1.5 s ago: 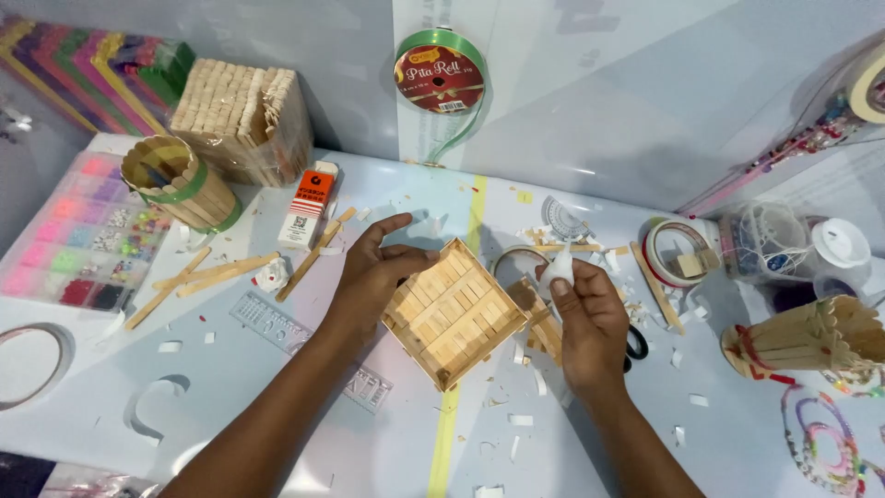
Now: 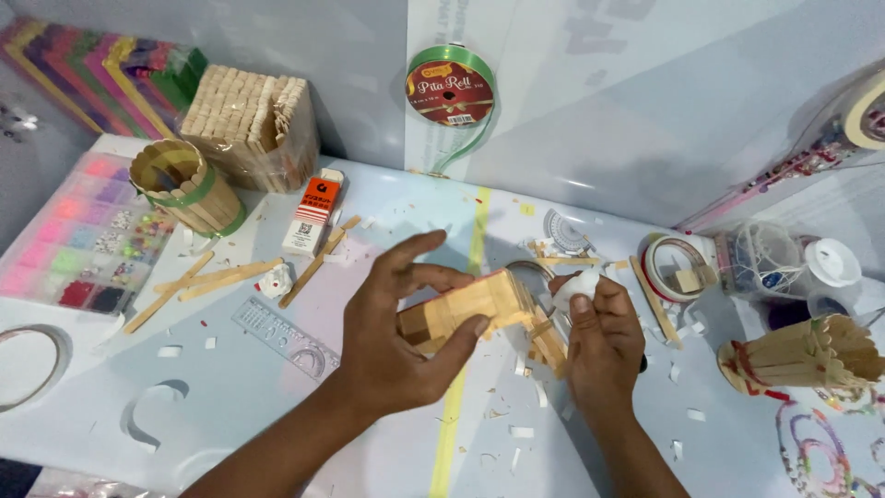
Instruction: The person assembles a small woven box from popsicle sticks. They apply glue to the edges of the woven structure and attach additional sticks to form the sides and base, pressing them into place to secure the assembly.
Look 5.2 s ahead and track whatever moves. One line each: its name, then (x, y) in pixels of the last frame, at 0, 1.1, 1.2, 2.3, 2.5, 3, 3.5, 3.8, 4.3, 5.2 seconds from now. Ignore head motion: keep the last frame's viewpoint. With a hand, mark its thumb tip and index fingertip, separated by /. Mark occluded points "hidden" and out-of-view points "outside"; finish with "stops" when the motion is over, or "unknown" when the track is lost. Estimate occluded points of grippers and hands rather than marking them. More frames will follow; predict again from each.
woven popsicle-stick box: (465, 310) (502, 333) (502, 334) (497, 324) (497, 324) (498, 324) (496, 326) (471, 306) (460, 304) (461, 299)
small white glue bottle: (577, 288) (576, 290) (576, 290) (575, 290) (574, 291) (574, 290) (574, 292) (570, 295) (556, 298) (558, 297)
left hand: (484, 318)/(439, 237) (515, 353)/(519, 315) (514, 353)/(517, 315) (515, 355)/(528, 330) (514, 356)/(528, 330) (515, 356)/(526, 328) (510, 350)/(495, 299) (446, 262)/(409, 208) (432, 246)/(426, 239) (426, 255)/(431, 245)
right hand: (578, 297)/(580, 284) (580, 299)/(587, 283) (579, 298)/(583, 281) (577, 299)/(575, 281) (576, 300)/(575, 281) (576, 300)/(575, 281) (573, 301)/(575, 282) (571, 306)/(578, 292) (559, 312)/(559, 288) (561, 309)/(559, 287)

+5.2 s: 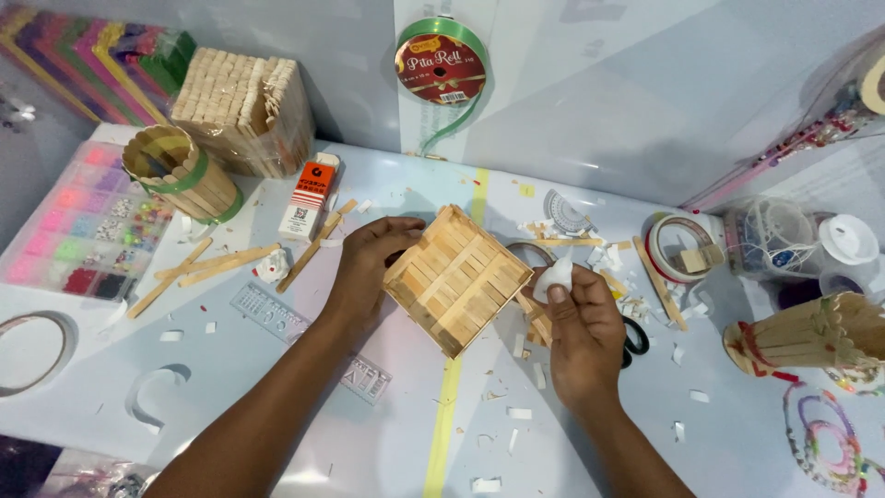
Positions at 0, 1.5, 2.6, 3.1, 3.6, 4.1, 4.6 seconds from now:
woven popsicle-stick box: (456, 281) (453, 266) (499, 286) (500, 283) (496, 278) (491, 278) (490, 282)
small white glue bottle: (555, 278) (584, 269) (603, 285) (604, 286) (605, 289) (596, 285) (581, 273)
left hand: (419, 236)/(425, 227) (425, 246)/(406, 196) (485, 330)/(491, 301) (486, 327)/(481, 283) (486, 332)/(493, 299) (483, 326)/(487, 281) (487, 318)/(480, 263)
right hand: (558, 289)/(557, 267) (585, 274)/(583, 257) (603, 298)/(604, 280) (601, 299)/(608, 286) (606, 301)/(607, 289) (596, 298)/(612, 285) (585, 290)/(583, 271)

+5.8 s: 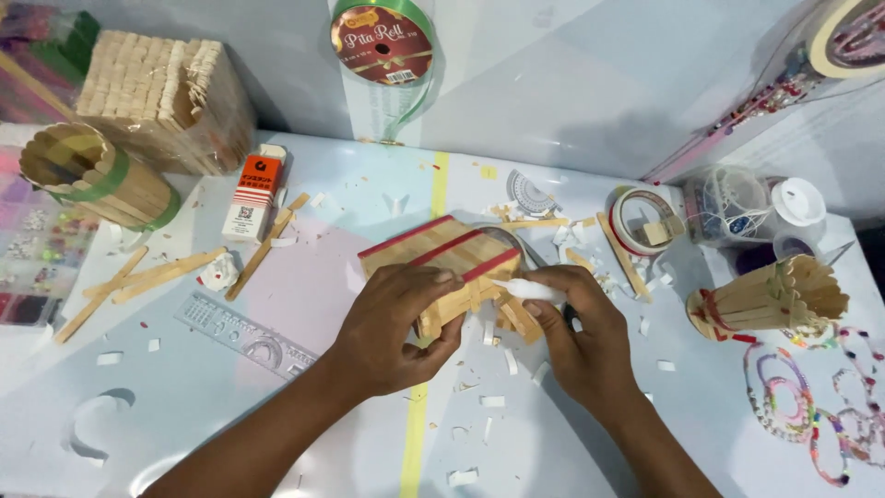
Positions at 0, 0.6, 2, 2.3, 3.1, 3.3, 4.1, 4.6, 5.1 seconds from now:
small white glue bottle: (531, 289) (526, 285) (523, 281) (523, 281) (523, 276) (523, 273) (520, 273) (536, 260) (557, 258)
left hand: (461, 317)/(460, 281) (463, 317)/(460, 275) (459, 314)/(450, 270) (460, 314)/(452, 270) (460, 319)/(455, 279) (459, 317)/(452, 276) (459, 317)/(450, 276) (455, 315)/(441, 271) (456, 317)/(446, 279)
right hand: (535, 299)/(530, 278) (539, 288)/(526, 276) (533, 285)/(522, 271) (531, 286)/(523, 270) (536, 277)/(524, 261) (536, 276)/(523, 260) (534, 275)/(518, 258) (555, 264)/(539, 248) (559, 270)/(554, 237)

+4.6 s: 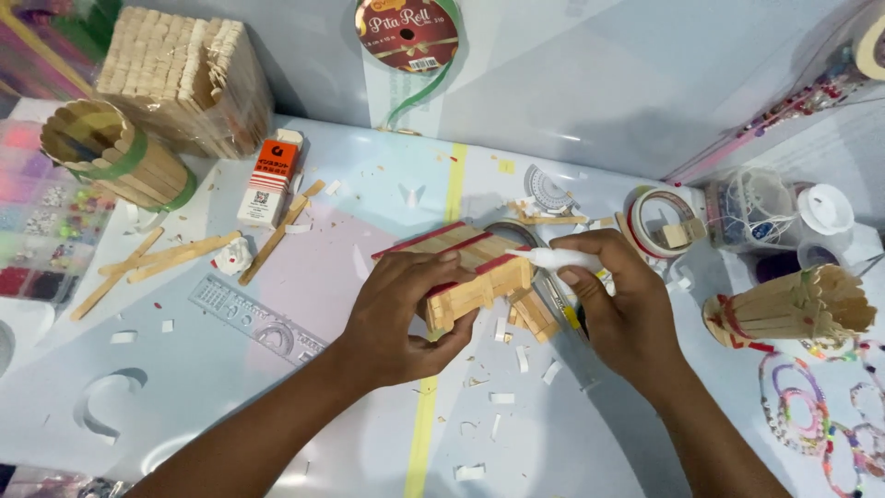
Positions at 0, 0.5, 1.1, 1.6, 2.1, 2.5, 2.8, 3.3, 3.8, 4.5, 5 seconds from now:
woven popsicle-stick box: (462, 271) (461, 269) (451, 256) (379, 206) (367, 203) (373, 209) (381, 216) (410, 249) (420, 251) stops
small white glue bottle: (556, 257) (577, 257) (573, 259) (484, 193) (459, 191) hidden hidden hidden hidden hidden hidden
left hand: (471, 309)/(460, 264) (472, 311)/(466, 273) (450, 295)/(431, 233) (384, 233)/(274, 140) (375, 231)/(253, 138) (378, 237)/(265, 147) (388, 251)/(288, 162) (415, 294)/(347, 203) (421, 300)/(372, 217) (421, 301)/(376, 218) (422, 300)/(380, 215)
right hand: (575, 263)/(559, 245) (578, 268)/(574, 235) (559, 268)/(548, 250) (467, 206)/(469, 197) (446, 212)/(461, 200) (440, 221)/(457, 178) (491, 221)/(522, 129) (447, 274)/(447, 244) (456, 287)/(458, 259) (457, 288)/(456, 260) (453, 289)/(450, 259)

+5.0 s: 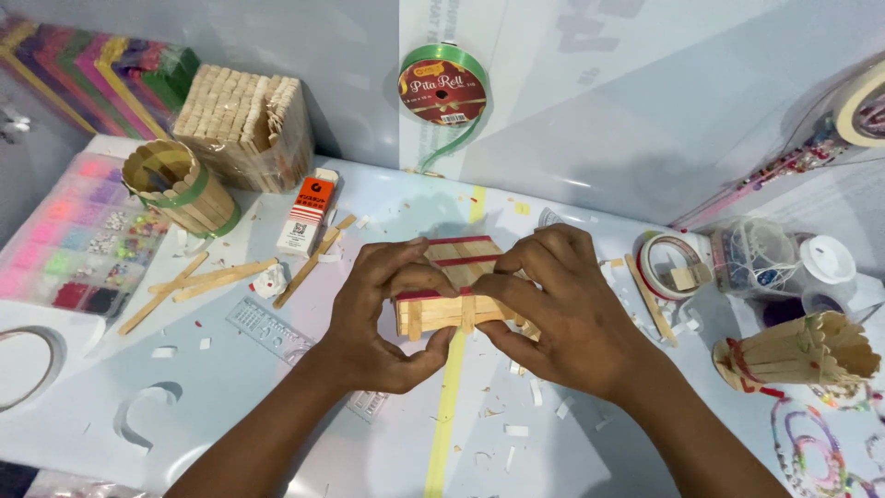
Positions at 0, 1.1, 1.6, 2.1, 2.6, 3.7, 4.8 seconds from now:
woven popsicle-stick box: (451, 285) (450, 286) (451, 287) (451, 292) (456, 296) (460, 300) (472, 345)
left hand: (450, 327)/(422, 250) (445, 329)/(422, 252) (446, 327)/(422, 250) (448, 327)/(423, 249) (452, 326)/(429, 243) (462, 314)/(436, 249) (469, 313)/(457, 247)
right hand: (479, 319)/(478, 291) (477, 319)/(477, 293) (479, 314)/(476, 291) (480, 316)/(474, 287) (487, 312)/(476, 282) (495, 295)/(503, 283) (478, 296)/(478, 302)

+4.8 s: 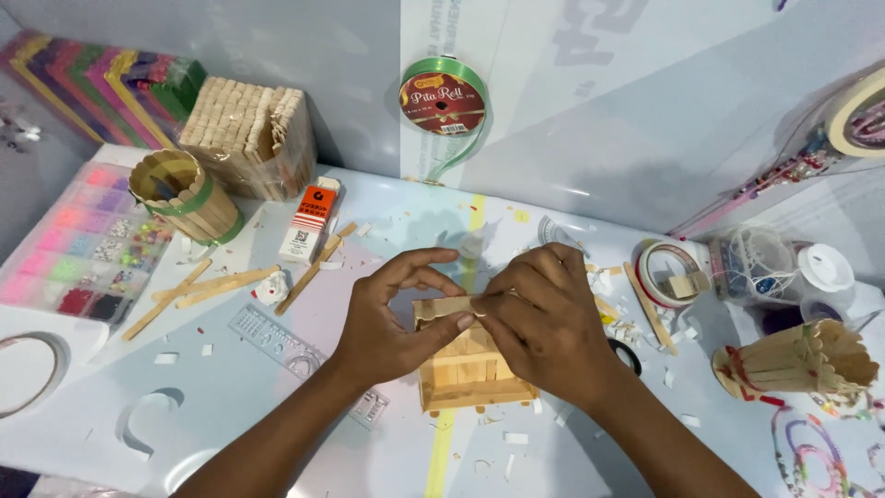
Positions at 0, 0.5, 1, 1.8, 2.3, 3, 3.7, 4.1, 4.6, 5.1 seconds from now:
woven popsicle-stick box: (470, 351) (461, 338) (467, 321) (455, 280) (462, 277) (459, 322) (456, 315) (457, 315) (433, 272) (433, 273)
left hand: (467, 319)/(456, 254) (466, 322)/(447, 244) (469, 341)/(463, 264) (461, 323)/(424, 294) (480, 328)/(452, 310) (464, 313)/(446, 238) (464, 303)/(432, 228) (461, 298)/(431, 230) (420, 278)/(363, 212) (419, 283)/(365, 213)
right hand: (477, 303)/(476, 309) (472, 306)/(472, 293) (494, 339)/(484, 298) (561, 301)/(561, 303) (507, 304)/(502, 295) (463, 325)/(450, 316) (481, 325)/(472, 325) (470, 317)/(462, 321) (442, 331)/(475, 293) (442, 321)/(470, 305)

